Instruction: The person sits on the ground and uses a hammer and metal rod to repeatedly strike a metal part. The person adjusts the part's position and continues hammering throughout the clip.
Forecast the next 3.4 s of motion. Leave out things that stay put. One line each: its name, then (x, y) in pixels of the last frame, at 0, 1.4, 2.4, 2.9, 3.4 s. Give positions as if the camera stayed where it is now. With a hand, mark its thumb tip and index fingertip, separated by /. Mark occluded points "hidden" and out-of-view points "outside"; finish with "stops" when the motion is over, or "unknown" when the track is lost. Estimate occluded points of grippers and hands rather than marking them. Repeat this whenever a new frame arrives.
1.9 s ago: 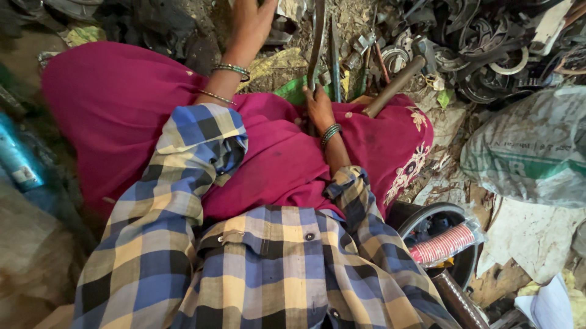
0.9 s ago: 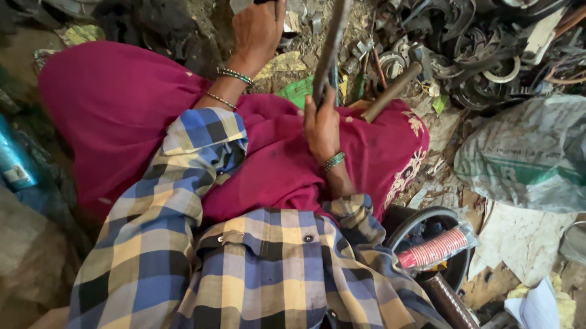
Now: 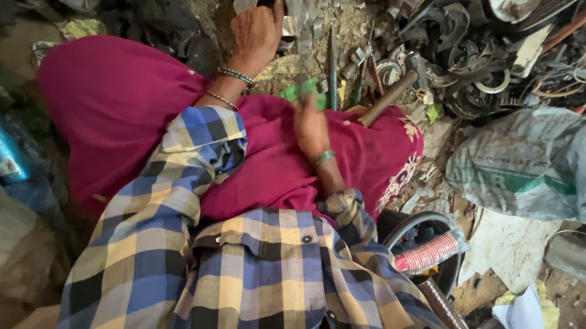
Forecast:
long dark metal rod: (305, 50) (450, 79) (427, 59) (438, 65) (425, 58)
right hand: (301, 101)/(309, 94) (342, 101)/(337, 94) (348, 98)/(351, 87) (354, 104)/(357, 92) (366, 98)/(368, 87)

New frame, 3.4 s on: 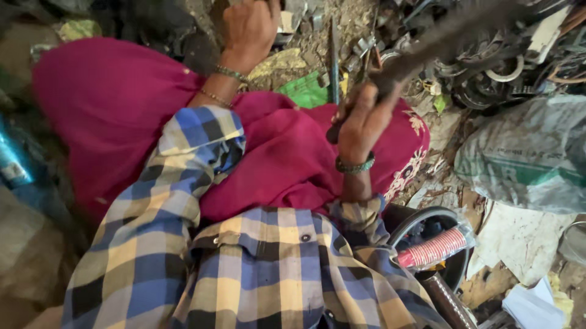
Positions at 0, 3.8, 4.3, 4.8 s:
long dark metal rod: (430, 48) (415, 39) (396, 37) (371, 34)
left hand: outside/(267, 17) outside outside/(265, 9) outside/(267, 6)
right hand: (369, 91)/(371, 79) (346, 94)/(343, 85) (341, 91)/(343, 84) (335, 85)/(340, 77)

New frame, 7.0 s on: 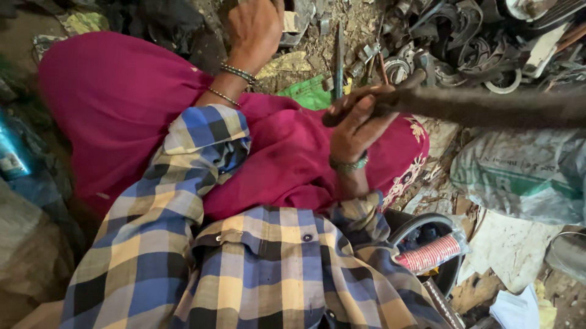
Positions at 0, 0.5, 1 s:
long dark metal rod: (467, 106) (463, 60) (322, 41)
right hand: (351, 95)/(356, 83) (363, 85)/(366, 77) (303, 86)/(308, 86)

